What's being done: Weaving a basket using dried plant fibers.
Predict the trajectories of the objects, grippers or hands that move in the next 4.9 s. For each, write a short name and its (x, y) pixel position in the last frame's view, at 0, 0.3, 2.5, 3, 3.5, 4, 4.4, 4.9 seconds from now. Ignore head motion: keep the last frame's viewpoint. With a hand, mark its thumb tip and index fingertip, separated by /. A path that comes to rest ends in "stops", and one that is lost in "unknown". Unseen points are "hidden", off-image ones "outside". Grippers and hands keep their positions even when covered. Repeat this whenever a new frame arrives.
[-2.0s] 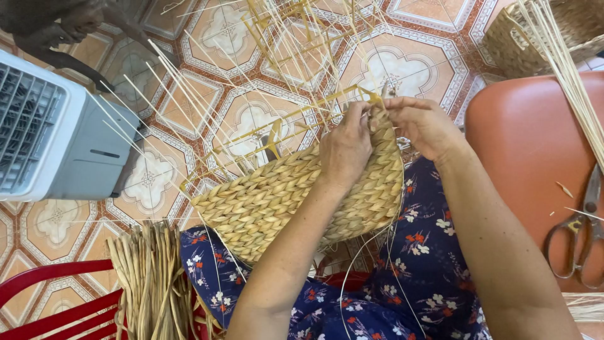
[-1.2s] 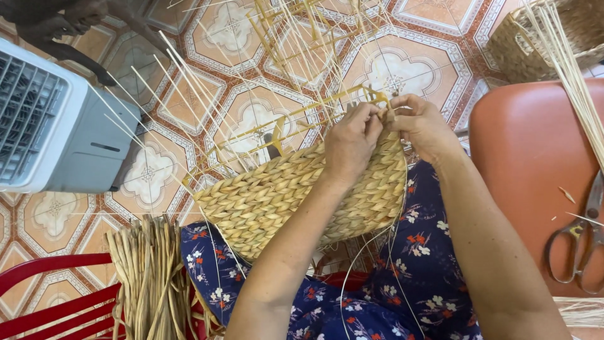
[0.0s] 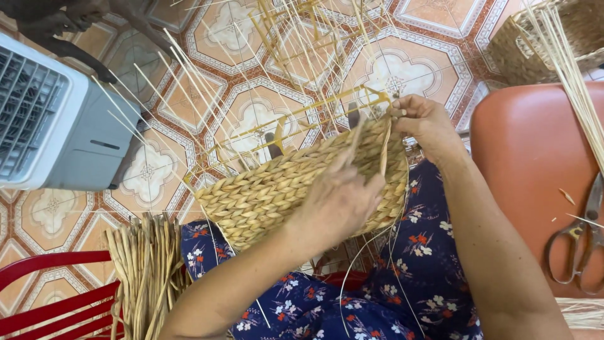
short brownish dried fiber strand: (384, 156) (361, 160) (344, 193) stops
long pale dried fiber strand: hidden hidden hidden (125, 296) (74, 306) (127, 232) (181, 200) (215, 179)
left hand: (381, 191)/(369, 190) (305, 207)/(324, 188) (137, 296)/(136, 293) (145, 274)/(139, 274) (99, 281)/(103, 274) (247, 212)/(245, 188) (333, 156)/(339, 134) (355, 123)/(355, 112)
right hand: (392, 124)/(391, 111) (402, 117)/(397, 100) unknown

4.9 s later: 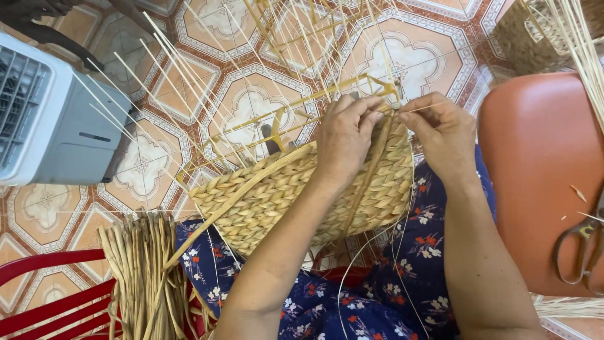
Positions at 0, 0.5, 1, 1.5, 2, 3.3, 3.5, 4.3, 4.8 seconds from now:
short brownish dried fiber strand: (366, 179) (371, 179) (343, 117) (261, 60) (276, 149) (346, 133) (353, 141) (347, 142) (323, 133)
long pale dried fiber strand: (260, 177) (248, 196) (234, 213) (234, 213) (257, 217) (176, 102) (184, 56) (238, 199) (209, 246)
left hand: (381, 113)/(381, 101) (379, 119)/(375, 113) (351, 145)/(356, 120) (345, 110)/(352, 91) (343, 132)/(341, 119) (341, 127)/(338, 118) (349, 112)/(346, 100) (336, 133)/(328, 119) (316, 148)/(319, 139)
right hand: (404, 115)/(406, 111) (388, 105)/(392, 99) (386, 105)/(384, 94) (375, 108)/(376, 103) (368, 111)/(362, 107) (361, 111)/(368, 107) (370, 109)/(370, 102) (349, 108)/(353, 103) (337, 135)/(336, 120)

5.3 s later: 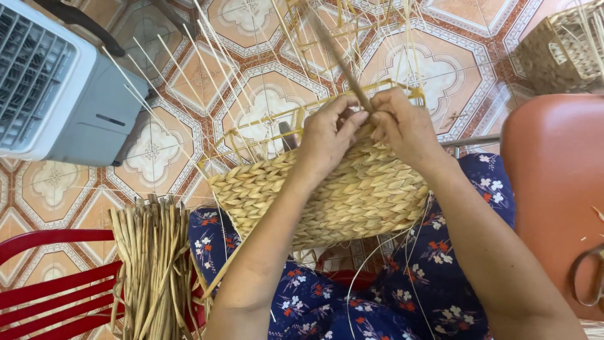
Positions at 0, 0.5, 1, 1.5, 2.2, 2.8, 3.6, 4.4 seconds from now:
partly woven basket on a wire frame: (321, 187) (321, 185) (321, 187) (323, 187) (329, 180) (325, 180) (329, 178) (331, 180)
short brownish dried fiber strand: (335, 55) (335, 133) (341, 139) (349, 139) (339, 155) (304, 126) (319, 140) (299, 143)
long pale dried fiber strand: (226, 266) (342, 157) (233, 221) (182, 72) (243, 181) (219, 199) (302, 233) (279, 135)
left hand: (364, 119)/(362, 110) (324, 136)/(326, 130) (325, 147)/(335, 139) (341, 125)/(336, 103) (326, 141)/(324, 135) (315, 145)/(310, 131) (314, 143)/(312, 137) (266, 154)/(272, 137)
right hand: (376, 113)/(376, 106) (363, 118)/(362, 113) (360, 130)/(360, 119) (363, 119)/(365, 115) (354, 122)/(355, 118) (339, 133)/(337, 123) (338, 130)/(337, 124) (325, 137)/(328, 130)

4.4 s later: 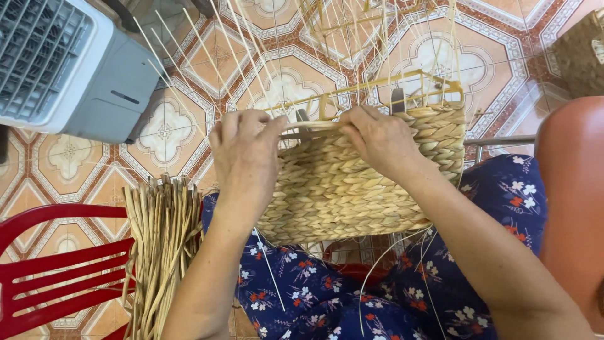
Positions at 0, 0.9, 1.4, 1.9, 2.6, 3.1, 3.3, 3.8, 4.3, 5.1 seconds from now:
short brownish dried fiber strand: (316, 135) (327, 144) (332, 149) (333, 151) (299, 104) (340, 107) (343, 120) (345, 116) (341, 125) (312, 131)
long pale dried fiber strand: (297, 126) (362, 202) (238, 203) (221, 207) (303, 152) (277, 231) stops
left hand: (283, 144)/(290, 127) (340, 118)/(342, 111) (325, 137)/(314, 116) (332, 172)/(321, 133) (323, 165)/(317, 161) (339, 120)/(332, 97) (343, 122)/(342, 116) (340, 133)/(340, 128) (334, 138)/(328, 131) (304, 135)/(309, 136)
right hand: (343, 131)/(347, 124) (357, 104)/(358, 105) (347, 125)/(342, 118) (347, 119)/(351, 112) (332, 129)/(330, 119) (352, 144)/(347, 131) (358, 128)/(363, 132) (353, 112)/(347, 112) (350, 127)/(357, 131) (338, 93)/(339, 95)

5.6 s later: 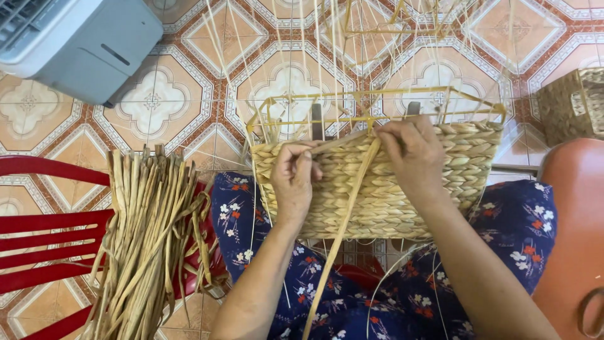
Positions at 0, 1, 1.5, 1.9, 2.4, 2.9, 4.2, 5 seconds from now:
short brownish dried fiber strand: (335, 144) (340, 132) (352, 133) (356, 131) (360, 128) (342, 111) hidden hidden
long pale dried fiber strand: (340, 231) (314, 119) (301, 122) (261, 123) (246, 175) (217, 201) (269, 196) (269, 196)
left hand: (307, 151)/(313, 153) (337, 152)/(328, 136) (349, 120)/(348, 110) (344, 142)/(345, 129) (333, 158)/(330, 139) (334, 136)/(337, 112) (150, 213)/(147, 204) (150, 205)/(145, 205)
right hand: (381, 132)/(387, 130) (357, 128)/(360, 124) (372, 124)/(373, 122) (361, 128)/(358, 127) (371, 120)/(371, 118) (351, 129)/(350, 125) (437, 162)/(431, 162) (431, 169)/(427, 164)

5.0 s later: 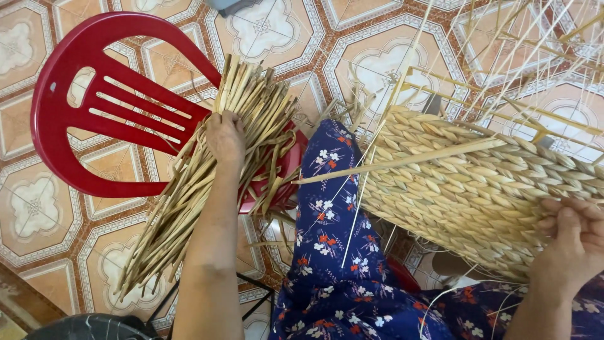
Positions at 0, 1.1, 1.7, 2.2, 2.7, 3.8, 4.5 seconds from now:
partly woven basket on a wire frame: (491, 194) (508, 200) stops
long pale dried fiber strand: (401, 161) (401, 161) (401, 161) (401, 161) (401, 161) (416, 32) (381, 97)
long golden dried fiber strand: hidden (290, 94) (359, 131) (348, 138) (357, 126) (334, 139) (440, 152)
left hand: (239, 122)/(235, 121) (327, 107)/(332, 61) (467, 175)/(483, 154) (501, 136)/(499, 127) (497, 147)/(493, 134) (495, 138)/(489, 118) (451, 125)/(448, 109)
right hand: (569, 210)/(568, 204) (550, 205)/(549, 196) (484, 178)/(487, 172) (520, 139)/(526, 135) (514, 163)/(523, 163) (486, 126)/(491, 124) (486, 129)/(483, 124)

